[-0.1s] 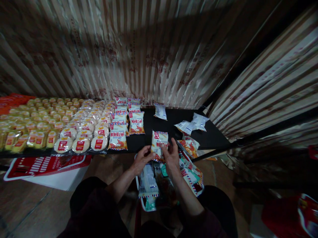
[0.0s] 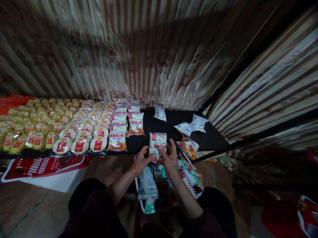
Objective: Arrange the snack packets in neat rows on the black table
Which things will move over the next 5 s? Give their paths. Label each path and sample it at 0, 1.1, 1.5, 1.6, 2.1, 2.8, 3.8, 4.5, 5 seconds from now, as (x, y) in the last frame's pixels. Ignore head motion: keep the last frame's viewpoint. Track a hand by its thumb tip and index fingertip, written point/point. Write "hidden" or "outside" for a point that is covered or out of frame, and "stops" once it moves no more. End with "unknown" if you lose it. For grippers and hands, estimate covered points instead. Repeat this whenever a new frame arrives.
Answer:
white and orange shrimp snack packet: (158, 147) (158, 146) (158, 146) (158, 145) (156, 149) (149, 146) (149, 148) (156, 143) (154, 143)
left hand: (156, 154)/(154, 148) (156, 149)/(155, 146) (156, 149)/(155, 147) (155, 149)/(155, 146) (150, 143)/(152, 141) (142, 136)/(142, 139) (144, 135)/(143, 140) (152, 145)/(153, 140) (148, 146)/(150, 142)
right hand: (161, 146)/(171, 138) (159, 143)/(164, 137) (162, 141)/(162, 137) (162, 140)/(162, 138) (160, 141)/(160, 140) (153, 152)/(154, 144) (157, 155)/(154, 148) (159, 140)/(158, 137) (158, 137)/(157, 137)

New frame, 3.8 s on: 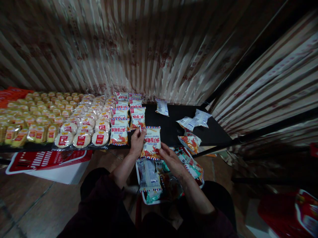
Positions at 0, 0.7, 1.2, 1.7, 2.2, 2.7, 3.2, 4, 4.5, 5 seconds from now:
white and orange shrimp snack packet: (152, 142) (158, 138) (156, 138) (153, 135) (153, 132) (157, 130) (157, 131) (154, 132) (150, 136) (149, 135)
left hand: (146, 130)/(145, 134) (155, 140)/(155, 134) (150, 140)/(152, 137) (145, 137)/(147, 135) (143, 135)/(144, 131) (152, 139)/(151, 129) (154, 140)/(151, 130) (157, 140)/(152, 131) (154, 146)/(152, 137) (150, 145)/(148, 134)
right hand: (160, 149)/(157, 142) (162, 134)/(160, 132) (161, 132)/(160, 132) (160, 130)/(158, 130) (157, 136)/(158, 130) (161, 136)/(162, 130) (159, 138)/(162, 132) (159, 142)/(157, 133) (158, 143)/(156, 135) (155, 141)/(153, 132)

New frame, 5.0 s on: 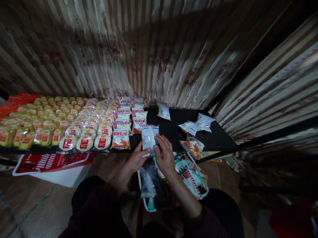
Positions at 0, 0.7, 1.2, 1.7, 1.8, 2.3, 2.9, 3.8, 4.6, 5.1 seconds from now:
white and orange shrimp snack packet: (150, 139) (149, 135) (151, 133) (146, 130) (144, 130) (142, 129) stops
left hand: (151, 149)/(150, 139) (142, 143)/(144, 133) (144, 148)/(144, 136) (142, 144)/(142, 134) (142, 143)/(142, 133) (141, 141)/(139, 132) (141, 140)/(138, 131) (143, 146)/(144, 134) stops
right hand: (156, 146)/(154, 137) (148, 146)/(154, 134) (150, 142)/(157, 132) (144, 137)/(151, 127) (143, 136)/(149, 127) (143, 135)/(148, 127) (142, 134)/(148, 127) (147, 132)/(150, 126) (146, 135)/(147, 128) (145, 135)/(147, 127)

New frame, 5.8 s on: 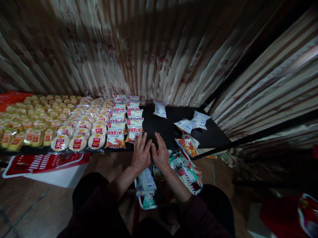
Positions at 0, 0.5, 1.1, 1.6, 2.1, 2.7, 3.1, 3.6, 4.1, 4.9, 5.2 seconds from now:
white and orange shrimp snack packet: (188, 145) (190, 143) (181, 140) (165, 144) (157, 146) (158, 147) (158, 143) (158, 144) (159, 139) (161, 136) (159, 136)
left hand: (148, 150)/(152, 141) (175, 158)/(176, 147) (179, 151)/(178, 145) (162, 152)/(161, 154) (157, 151)/(153, 150) (156, 153)/(153, 147) (154, 150)/(152, 144) (152, 148)/(151, 143) (153, 144)/(152, 141) (159, 147)/(157, 135) (156, 143)/(154, 133)
right hand: (153, 144)/(155, 134) (185, 149)/(186, 139) (185, 144)/(186, 140) (167, 150)/(169, 143) (160, 154)/(162, 145) (163, 144)/(164, 138) (165, 139)/(163, 140) (165, 140)/(164, 139) (164, 142)/(163, 137) (166, 141)/(167, 134) (169, 141)/(164, 133)

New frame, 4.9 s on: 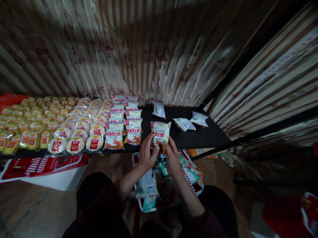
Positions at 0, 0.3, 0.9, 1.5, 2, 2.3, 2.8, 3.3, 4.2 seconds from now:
white and orange shrimp snack packet: (160, 136) (158, 136) (153, 135) (154, 136) (153, 136) (153, 135) (156, 134) (159, 134) (160, 134)
left hand: (158, 147)/(155, 135) (155, 144)/(152, 133) (153, 144)/(150, 134) (152, 143)/(152, 137) (151, 142)/(151, 136) (151, 142)/(151, 135) (150, 140)/(152, 133) (151, 141)/(153, 133) (158, 149)/(159, 138)
right hand: (166, 141)/(166, 134) (168, 141)/(163, 133) (162, 143)/(161, 134) (162, 142)/(164, 135) (162, 142)/(161, 135) (162, 142)/(160, 134) (155, 144)/(161, 133) (155, 143)/(162, 133) (165, 138)/(164, 134)

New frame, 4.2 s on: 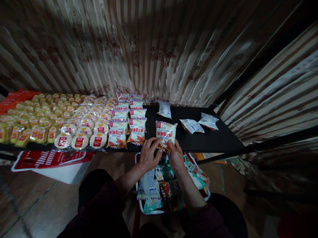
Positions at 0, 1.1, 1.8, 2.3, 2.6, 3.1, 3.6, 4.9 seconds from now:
white and orange shrimp snack packet: (165, 136) (163, 134) (163, 125) (159, 113) (161, 113) (157, 109) (159, 109) (152, 104)
left hand: (161, 151)/(163, 139) (154, 148)/(161, 136) (159, 139)/(159, 128) (158, 124)/(156, 115) (159, 122)/(156, 115) (157, 119)/(154, 112) (158, 115)/(155, 110) (155, 113)/(151, 107)
right hand: (170, 140)/(169, 135) (164, 137)/(165, 133) (164, 127)/(164, 125) (161, 113)/(160, 114) (163, 114)/(162, 114) (160, 110)/(159, 109) (160, 110)/(162, 107) (154, 105)/(157, 102)

